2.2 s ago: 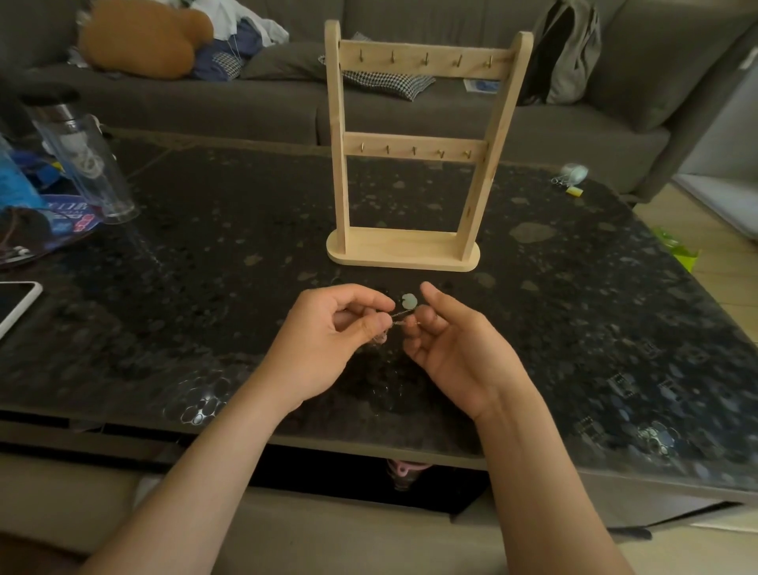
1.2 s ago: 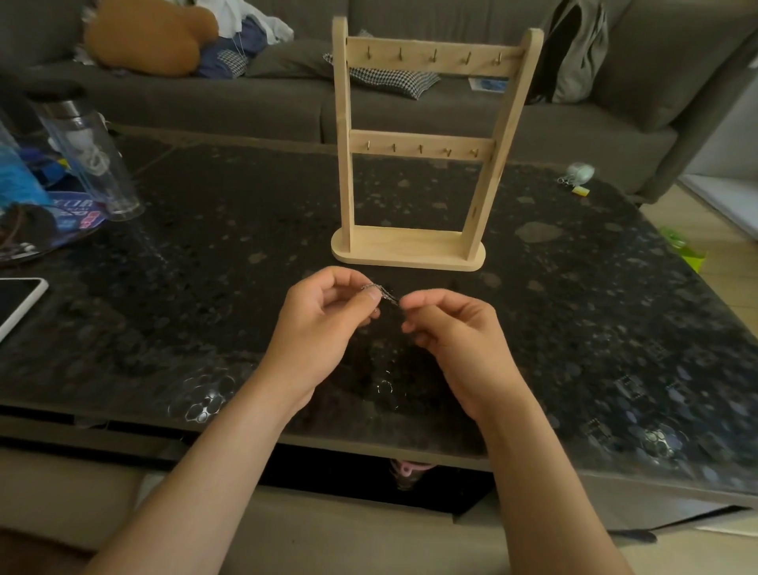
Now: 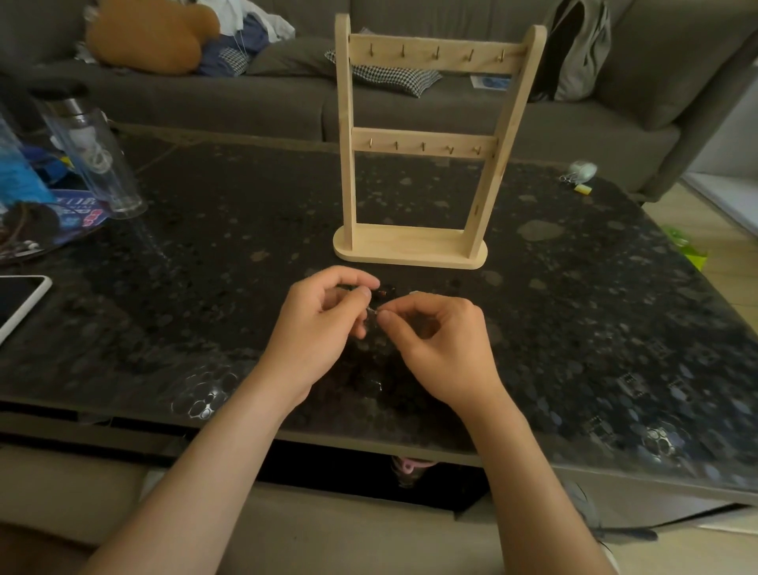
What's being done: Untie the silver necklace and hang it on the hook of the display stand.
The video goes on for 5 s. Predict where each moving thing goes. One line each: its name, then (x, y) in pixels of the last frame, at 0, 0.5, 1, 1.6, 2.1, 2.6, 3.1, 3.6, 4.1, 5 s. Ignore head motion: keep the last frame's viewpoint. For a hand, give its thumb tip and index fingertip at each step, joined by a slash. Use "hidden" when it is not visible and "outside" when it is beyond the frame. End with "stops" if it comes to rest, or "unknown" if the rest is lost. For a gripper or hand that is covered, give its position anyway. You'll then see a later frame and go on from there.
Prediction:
thin silver chain necklace: (373, 312) (383, 315) (385, 307) (374, 312) (382, 310) (390, 305) (390, 298) (393, 301) (386, 305) (390, 312)
left hand: (361, 290)/(380, 285) (379, 314)/(387, 310) (381, 298)/(390, 312) (356, 272)/(368, 302) (369, 299)/(380, 299) (380, 295)/(391, 300) (381, 298)/(395, 298) (389, 297)/(395, 299) (368, 282)/(371, 316) (381, 317)/(374, 327)
right hand: (385, 313)/(378, 311) (396, 311)/(386, 310) (392, 306)/(384, 307) (394, 304)/(389, 310) (401, 294)/(392, 308) (409, 317)/(403, 314) (399, 299)/(392, 291) (398, 300)/(393, 299) (400, 313)/(397, 326) (408, 300)/(395, 313)

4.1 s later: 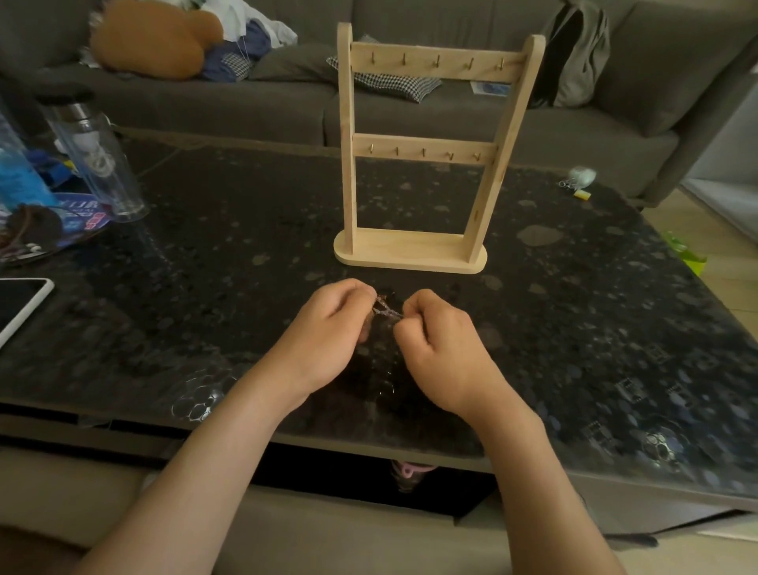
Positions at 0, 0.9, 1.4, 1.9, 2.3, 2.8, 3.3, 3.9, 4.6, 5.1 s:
thin silver chain necklace: (386, 309) (390, 317) (396, 313) (378, 292) (378, 291) (384, 299) (377, 303) (383, 309) (371, 312) (385, 316)
left hand: (369, 286)/(372, 321) (381, 321)/(374, 331) (382, 300)/(393, 312) (372, 273)/(375, 294) (377, 296)/(375, 292) (384, 304)/(383, 297) (367, 293)/(376, 289) (376, 290)/(385, 286) (361, 287)/(374, 291) (374, 307)/(392, 310)
right hand: (400, 318)/(397, 330) (408, 305)/(395, 317) (412, 313)/(403, 325) (393, 286)/(388, 321) (394, 306)/(387, 316) (391, 315)/(390, 287) (393, 314)/(383, 296) (396, 307)/(377, 324) (388, 304)/(370, 320) (401, 295)/(388, 316)

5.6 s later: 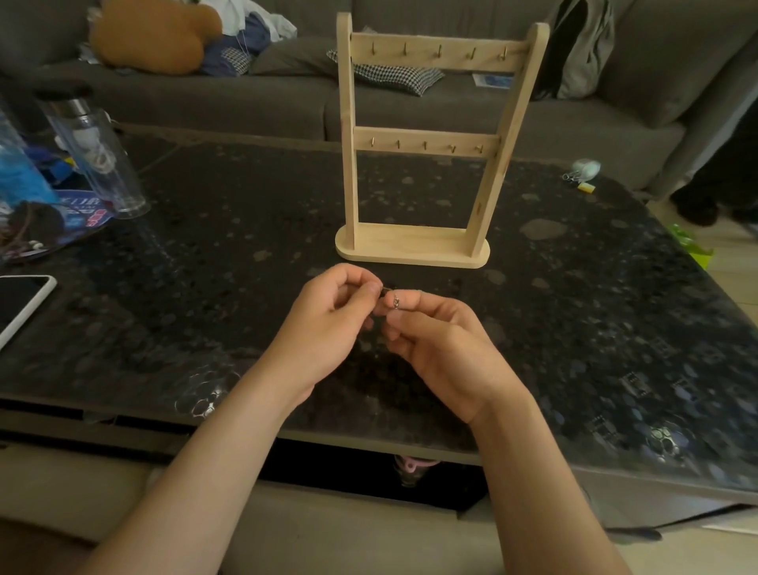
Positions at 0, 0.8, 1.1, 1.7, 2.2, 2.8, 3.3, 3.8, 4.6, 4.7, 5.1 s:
thin silver chain necklace: (392, 301) (379, 299) (377, 302) (386, 303) (386, 301) (386, 300) (386, 310) (385, 298) (376, 308) (379, 309) (386, 298)
left hand: (372, 285)/(385, 289) (362, 279)/(371, 269) (361, 300)/(369, 274) (374, 294)/(380, 276) (371, 296)/(384, 278) (382, 299)/(390, 291) (378, 301)/(391, 306) (372, 301)/(385, 301) (369, 281)/(384, 300) (372, 283)/(392, 301) (373, 289)/(394, 293)
right hand: (388, 322)/(373, 312) (391, 307)/(380, 306) (401, 292)/(383, 307) (401, 303)/(393, 293) (392, 309)/(393, 297) (393, 298)/(389, 298) (400, 316)/(392, 311) (390, 299)/(385, 291) (387, 310)/(386, 313) (391, 306)/(385, 306) (400, 290)/(387, 296)

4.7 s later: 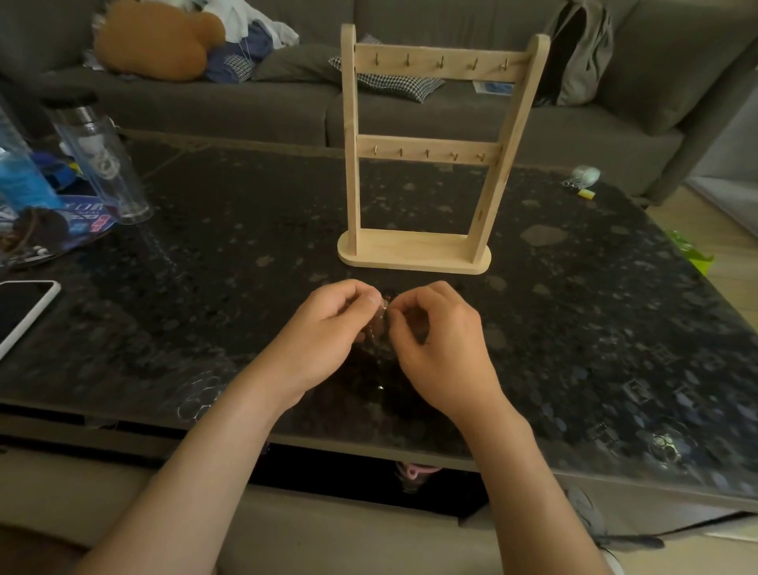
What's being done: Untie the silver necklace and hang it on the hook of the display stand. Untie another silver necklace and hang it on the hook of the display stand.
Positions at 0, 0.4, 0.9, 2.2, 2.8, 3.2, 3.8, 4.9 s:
thin silver chain necklace: (381, 315) (389, 304) (377, 308) (391, 308) (387, 313) (387, 286) (393, 279) (392, 241)
left hand: (375, 290)/(394, 308) (376, 295)/(396, 300) (368, 283)/(386, 311) (379, 304)/(400, 301) (375, 290)/(385, 293) (386, 252)/(393, 257) (388, 256)/(393, 256) (383, 246)/(383, 237)
right hand: (394, 313)/(387, 313) (403, 297)/(389, 302) (395, 308)/(387, 308) (389, 308)/(392, 302) (403, 290)/(394, 296) (391, 252)/(390, 275) (397, 255)/(392, 260) (404, 229)/(408, 247)

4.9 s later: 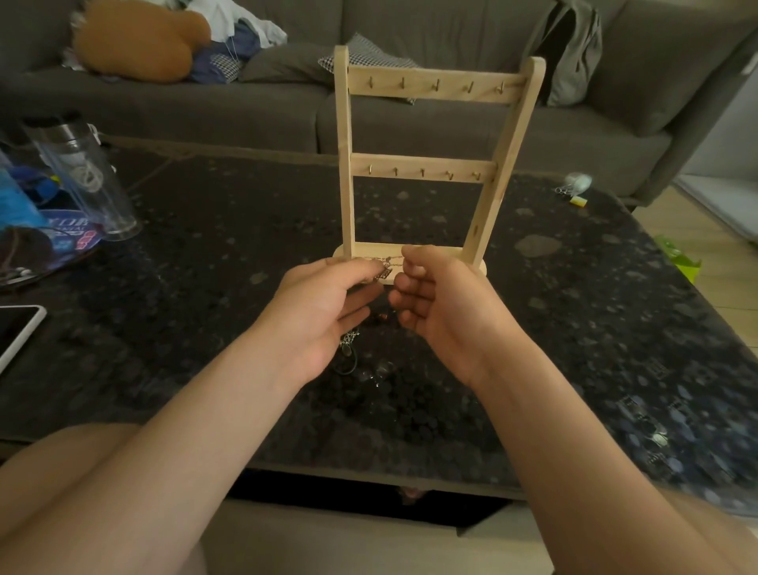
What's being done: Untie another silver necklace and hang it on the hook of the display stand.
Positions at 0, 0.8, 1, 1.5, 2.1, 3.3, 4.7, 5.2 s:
thin silver chain necklace: (388, 267) (386, 286) (393, 284) (393, 278) (370, 270) (388, 274) (384, 275) (380, 274)
left hand: (379, 271)/(379, 261) (390, 270)/(402, 280) (392, 270)/(401, 281) (382, 261)/(393, 269) (351, 218)/(353, 269) (376, 272)/(399, 266) (375, 258)/(383, 243) (379, 261)/(384, 243)
right hand: (401, 255)/(406, 275) (401, 262)/(394, 264) (400, 261)/(395, 265) (402, 260)/(403, 256) (407, 267)/(399, 272) (402, 274)/(386, 291) (399, 285)/(393, 290) (384, 272)/(383, 285)

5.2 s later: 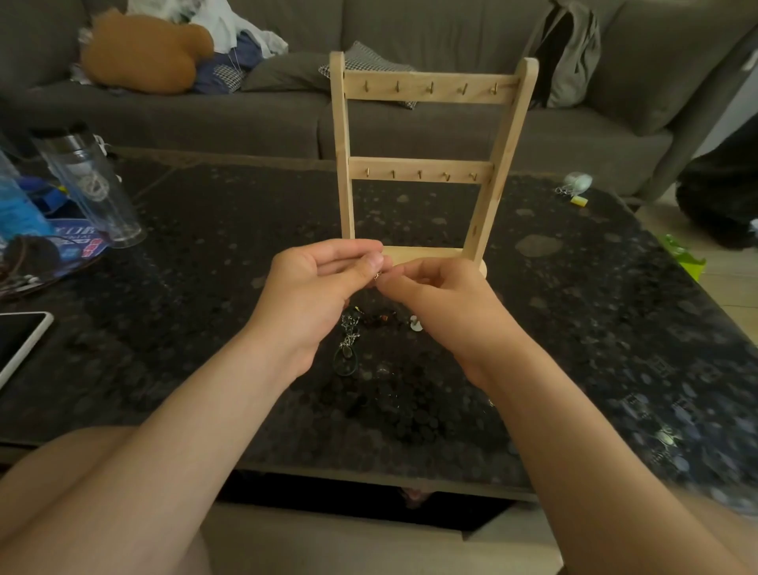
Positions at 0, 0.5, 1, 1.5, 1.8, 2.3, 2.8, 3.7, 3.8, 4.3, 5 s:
thin silver chain necklace: (378, 274) (377, 274) (381, 270) (388, 277) (389, 274) (399, 270) (394, 265) (395, 273) (392, 272) (395, 264) (399, 242)
left hand: (377, 261)/(381, 244) (376, 257)/(379, 244) (377, 257)/(383, 246) (377, 271)/(386, 249) (363, 262)/(383, 251) (390, 269)/(404, 268) (383, 261)/(397, 260) (385, 269)/(394, 275) (381, 268)/(392, 275) (381, 261)/(391, 257) (393, 242)/(402, 239)
right hand: (382, 272)/(381, 285) (381, 275)/(381, 284) (392, 260)/(381, 279) (402, 261)/(392, 289) (412, 256)/(399, 287) (416, 242)/(394, 263) (412, 250)/(391, 272) (408, 258)/(400, 267) (410, 258)/(402, 266) (412, 260)/(401, 271) (414, 219)/(391, 243)

